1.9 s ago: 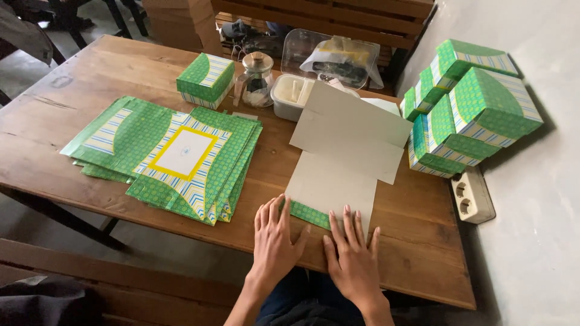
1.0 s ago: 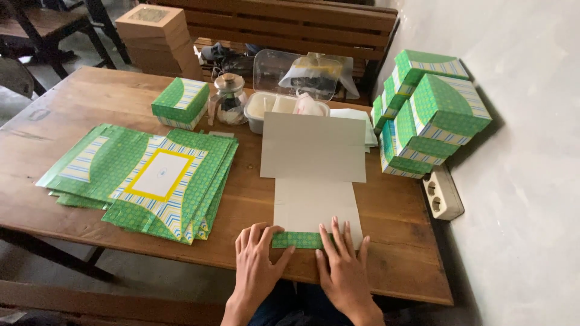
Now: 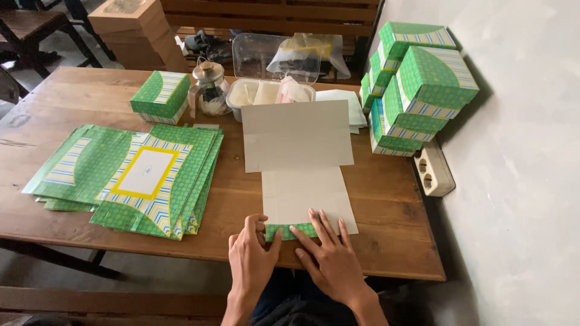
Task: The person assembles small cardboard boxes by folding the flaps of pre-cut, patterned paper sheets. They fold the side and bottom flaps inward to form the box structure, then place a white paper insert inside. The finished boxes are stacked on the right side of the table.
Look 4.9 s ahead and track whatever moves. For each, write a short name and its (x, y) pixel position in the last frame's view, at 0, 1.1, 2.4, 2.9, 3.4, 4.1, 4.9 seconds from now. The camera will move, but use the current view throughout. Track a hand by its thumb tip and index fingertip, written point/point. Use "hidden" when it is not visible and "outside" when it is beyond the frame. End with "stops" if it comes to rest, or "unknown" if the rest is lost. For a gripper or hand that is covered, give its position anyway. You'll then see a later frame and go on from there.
left hand: (280, 232)/(267, 222) (302, 253)/(293, 225) (295, 238)/(281, 217) (297, 268)/(283, 238) (301, 246)/(279, 216) (298, 265)/(281, 235) (299, 257)/(283, 227)

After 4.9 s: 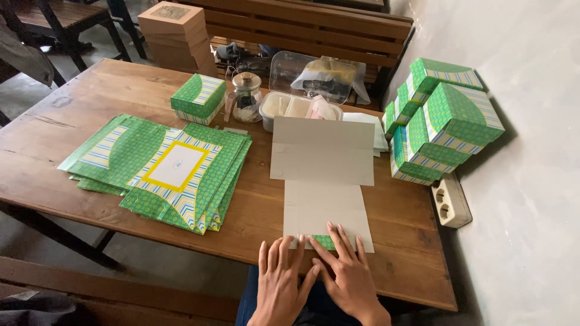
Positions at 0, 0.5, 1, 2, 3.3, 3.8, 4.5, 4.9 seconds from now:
green patterned cardboard box sheet with grey back: (324, 184) (324, 185) (328, 184) (330, 190) (330, 194) (329, 199) stops
left hand: (318, 267)/(305, 236) (322, 261)/(299, 241) (295, 245)/(294, 241) (293, 240)/(307, 226) (342, 256)/(348, 234) (359, 290)/(352, 239) stops
right hand: (314, 262)/(309, 237) (346, 252)/(354, 228) (346, 251)/(359, 241) (372, 257)/(363, 231) (369, 251)/(371, 238) (369, 251)/(369, 238) (381, 248)/(370, 238) (362, 259)/(362, 235)

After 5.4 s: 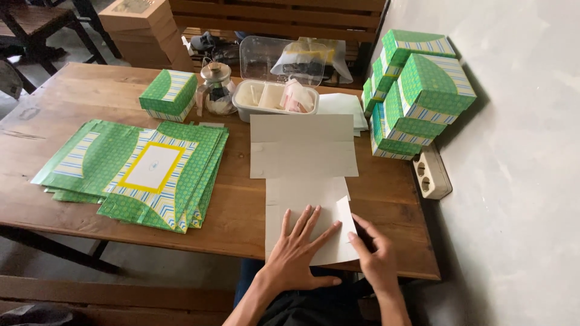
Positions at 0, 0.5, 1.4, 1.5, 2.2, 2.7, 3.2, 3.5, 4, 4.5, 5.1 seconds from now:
left hand: (341, 283)/(341, 222) (327, 240)/(321, 205) (328, 254)/(336, 227) (328, 254)/(336, 226) (327, 255)/(332, 207) (333, 243)/(335, 215) (337, 240)/(333, 206) stops
right hand: (349, 233)/(350, 213) (355, 230)/(349, 213) (354, 223)/(347, 212) (351, 223)/(346, 213) (336, 231)/(331, 219) (341, 259)/(340, 236) (341, 264)/(339, 241) (338, 260)/(339, 236) (333, 244)/(336, 217) (328, 218)/(331, 196) (336, 264)/(337, 238)

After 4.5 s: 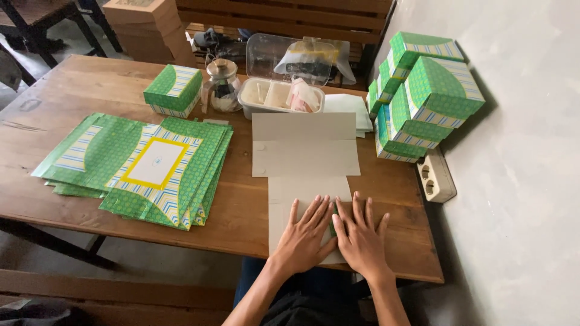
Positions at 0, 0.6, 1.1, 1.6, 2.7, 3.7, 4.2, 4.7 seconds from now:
right hand: (334, 218)/(337, 197) (341, 265)/(342, 239) (334, 234)/(336, 212) (335, 236)/(339, 211) (335, 220)/(336, 199) (336, 238)/(338, 216) (336, 232)/(337, 209) (340, 274)/(340, 245)

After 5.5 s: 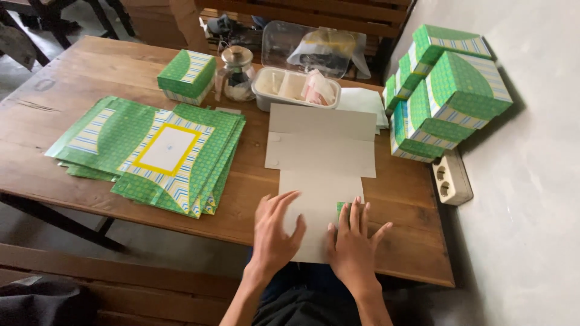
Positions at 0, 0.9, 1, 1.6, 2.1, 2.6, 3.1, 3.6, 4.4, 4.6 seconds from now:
left hand: (301, 216)/(300, 194) (297, 239)/(284, 212) (301, 238)/(292, 213) (317, 244)/(309, 219) (294, 222)/(296, 205) (297, 225)/(297, 205) (295, 210)/(293, 196) (296, 239)/(297, 199) (294, 210)/(292, 198) (295, 197)/(290, 193)
right hand: (332, 226)/(347, 205) (301, 228)/(316, 200) (302, 227)/(315, 201) (309, 236)/(306, 202) (313, 232)/(303, 209) (299, 236)/(299, 210) (300, 234)/(300, 210) stops

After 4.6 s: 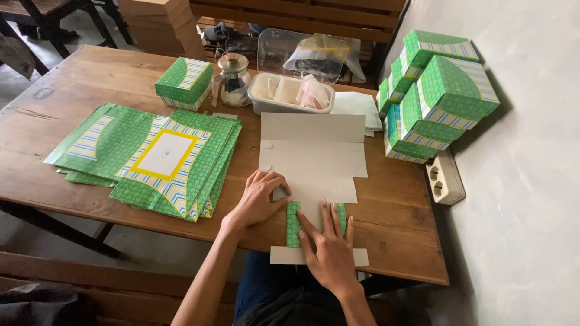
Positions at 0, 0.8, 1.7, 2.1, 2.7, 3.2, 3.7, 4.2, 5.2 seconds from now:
green patterned cardboard box sheet with grey back: (314, 183) (314, 184) (315, 182) (315, 183) (316, 183) (315, 184) (317, 191) (316, 197) (338, 260)
left hand: (291, 199)/(286, 196) (292, 241)/(292, 196) (292, 202)/(292, 191) (297, 213)/(294, 193) (293, 245)/(295, 194) (293, 205)/(293, 194) (281, 210)/(297, 203) (276, 223)/(285, 214) (289, 197)/(268, 207)
right hand: (299, 234)/(297, 211) (300, 235)/(298, 212) (300, 235)/(298, 213) (300, 235)/(299, 212) (303, 234)/(299, 212) (304, 235)/(299, 212) (343, 234)/(329, 225) (371, 238)/(363, 228) (404, 197)/(397, 191)

